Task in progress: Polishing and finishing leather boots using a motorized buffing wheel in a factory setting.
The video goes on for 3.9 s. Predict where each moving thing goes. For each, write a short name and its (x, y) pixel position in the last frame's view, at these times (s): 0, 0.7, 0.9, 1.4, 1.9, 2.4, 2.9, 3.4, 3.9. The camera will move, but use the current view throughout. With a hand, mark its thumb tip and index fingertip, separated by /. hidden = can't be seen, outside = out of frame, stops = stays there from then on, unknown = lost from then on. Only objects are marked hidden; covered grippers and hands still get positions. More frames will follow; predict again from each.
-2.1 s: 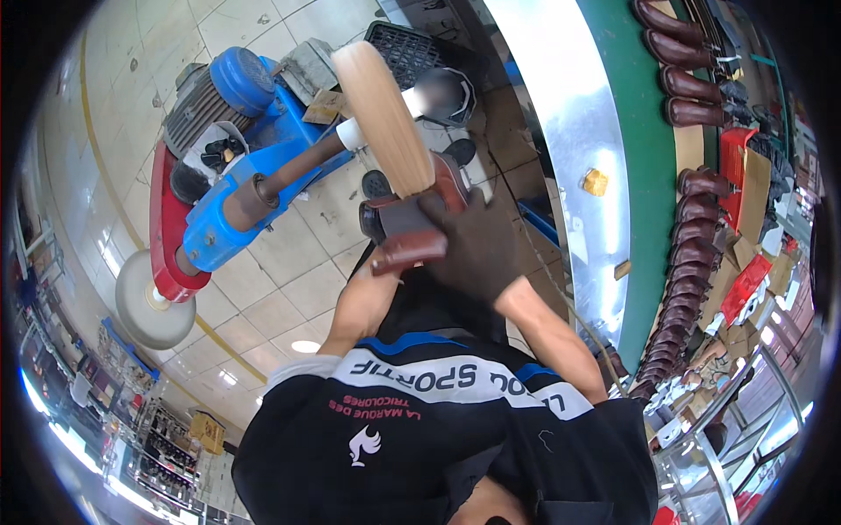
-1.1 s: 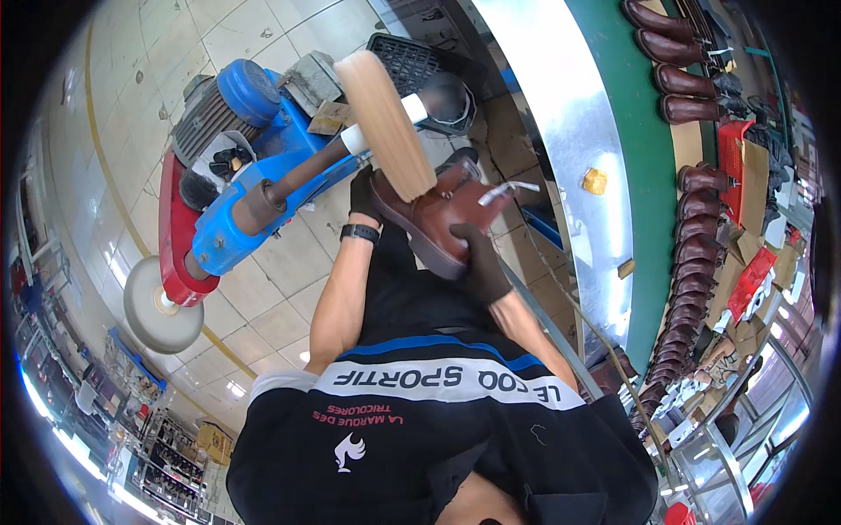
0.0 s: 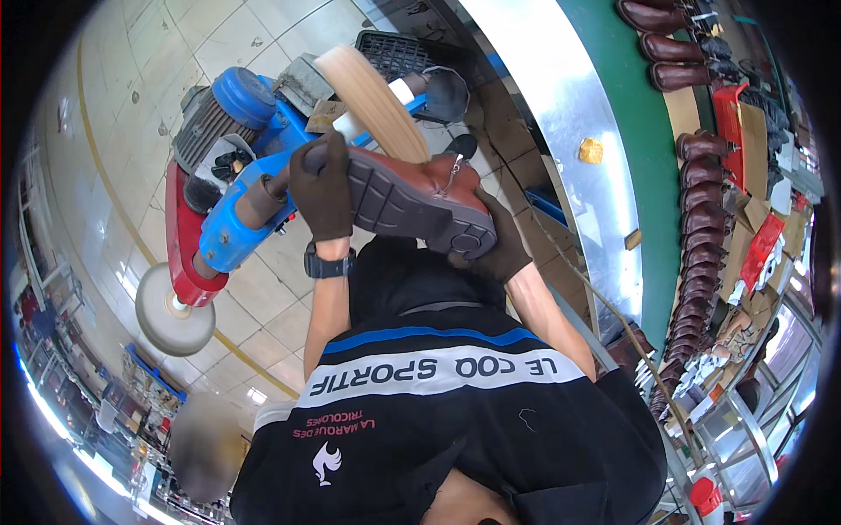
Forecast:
brown leather ankle boot: (414, 194) (479, 143) (448, 205) (442, 197) (465, 184) (474, 186) (467, 211) (464, 217) (457, 222)
left hand: (336, 139)/(322, 144) (506, 160)/(514, 143) (519, 289)/(525, 279) (387, 157)/(395, 156) (428, 151)/(445, 148) (427, 144)/(443, 141) (411, 179)/(419, 184) (418, 184)/(419, 186) (402, 183)/(408, 184)
right hand: (476, 205)/(452, 201) (438, 209)/(427, 186) (485, 216)/(457, 219) (424, 193)/(412, 202) (445, 189)/(439, 185) (455, 187)/(450, 180) (446, 256)/(484, 178) (437, 275)/(485, 181) (431, 277)/(498, 186)

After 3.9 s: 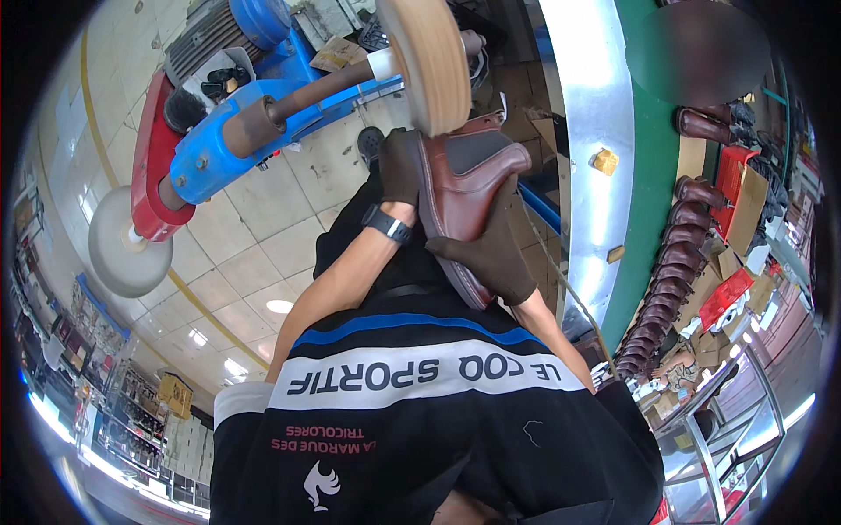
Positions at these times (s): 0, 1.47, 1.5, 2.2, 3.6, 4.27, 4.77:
brown leather ankle boot: (467, 194) (481, 182) (482, 182) (476, 175) (436, 145) (524, 225) (676, 272)
left hand: (414, 139)/(418, 142) (406, 120)/(460, 128) (398, 117)/(461, 125) (381, 102)/(446, 104) (362, 88)/(413, 104) (471, 183)/(477, 172) (695, 148)/(670, 177)
right hand: (433, 247)/(520, 170) (491, 209)/(539, 149) (493, 215)/(540, 153) (498, 193)/(530, 141) (463, 106)/(449, 118) (569, 230)/(558, 199) (660, 322)/(681, 266)

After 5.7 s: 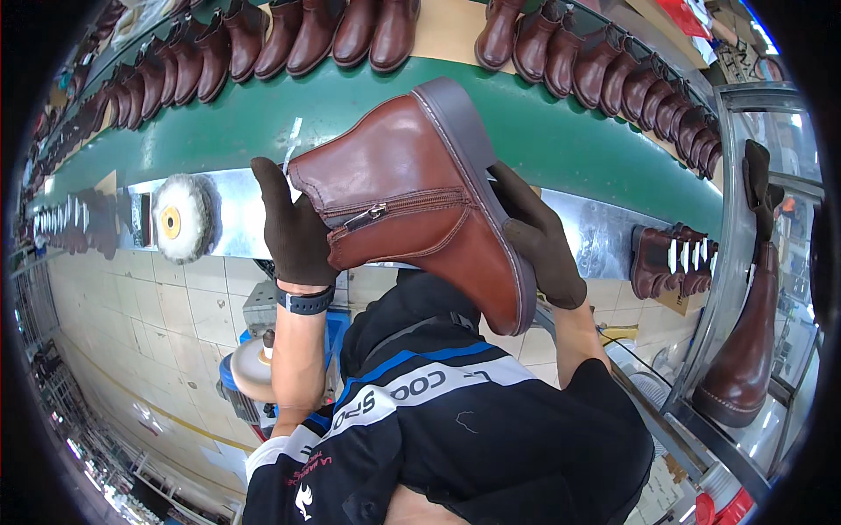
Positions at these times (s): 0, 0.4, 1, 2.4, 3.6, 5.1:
brown leather ankle boot: (414, 199) (429, 127) (457, 30) stops
brown leather ankle boot: (394, 33) (394, 33) (394, 33) (395, 32) (389, 342) (373, 353)
left hand: (261, 162)/(344, 139) (380, 70)/(434, 84) (382, 218)/(362, 186) (355, 275)/(302, 222) (338, 355)/(340, 332) (304, 355)/(319, 322)
right hand: (506, 230)/(494, 163) (448, 229)/(501, 149) (457, 47)/(474, 52) (374, 33)/(419, 22) (448, 355)/(422, 334) (399, 375)/(394, 366)

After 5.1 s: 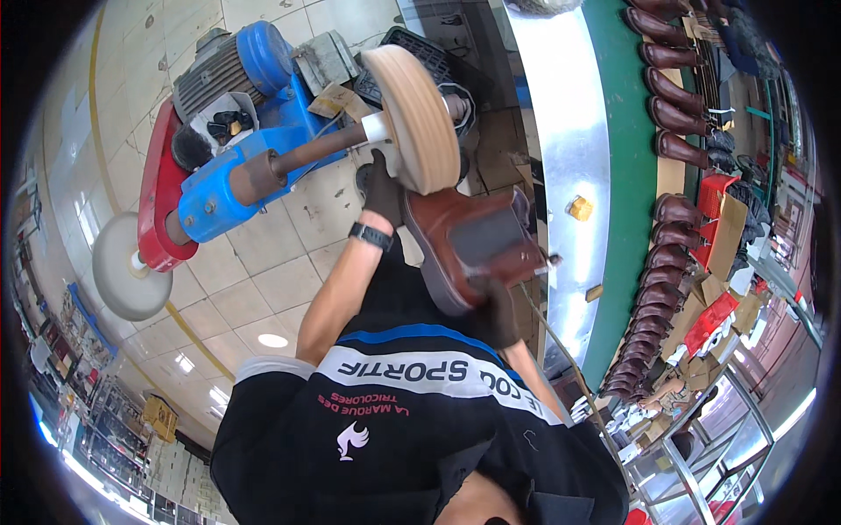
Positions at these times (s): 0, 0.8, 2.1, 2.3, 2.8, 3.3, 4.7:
brown leather ankle boot: (467, 243) (412, 232) (444, 212) (436, 218) (411, 227) (456, 247) (441, 226)
left hand: (369, 146)/(408, 148) (374, 161)/(420, 161) (379, 144)/(392, 137) (368, 148)/(385, 142) (403, 180)/(425, 175) (395, 183)/(414, 175) (495, 324)/(502, 299)
right hand: (468, 286)/(465, 273) (433, 285)/(433, 218) (439, 228)/(435, 218) (436, 252)/(436, 234) (435, 256)/(431, 203) (467, 278)/(472, 242) (444, 243)/(434, 221)

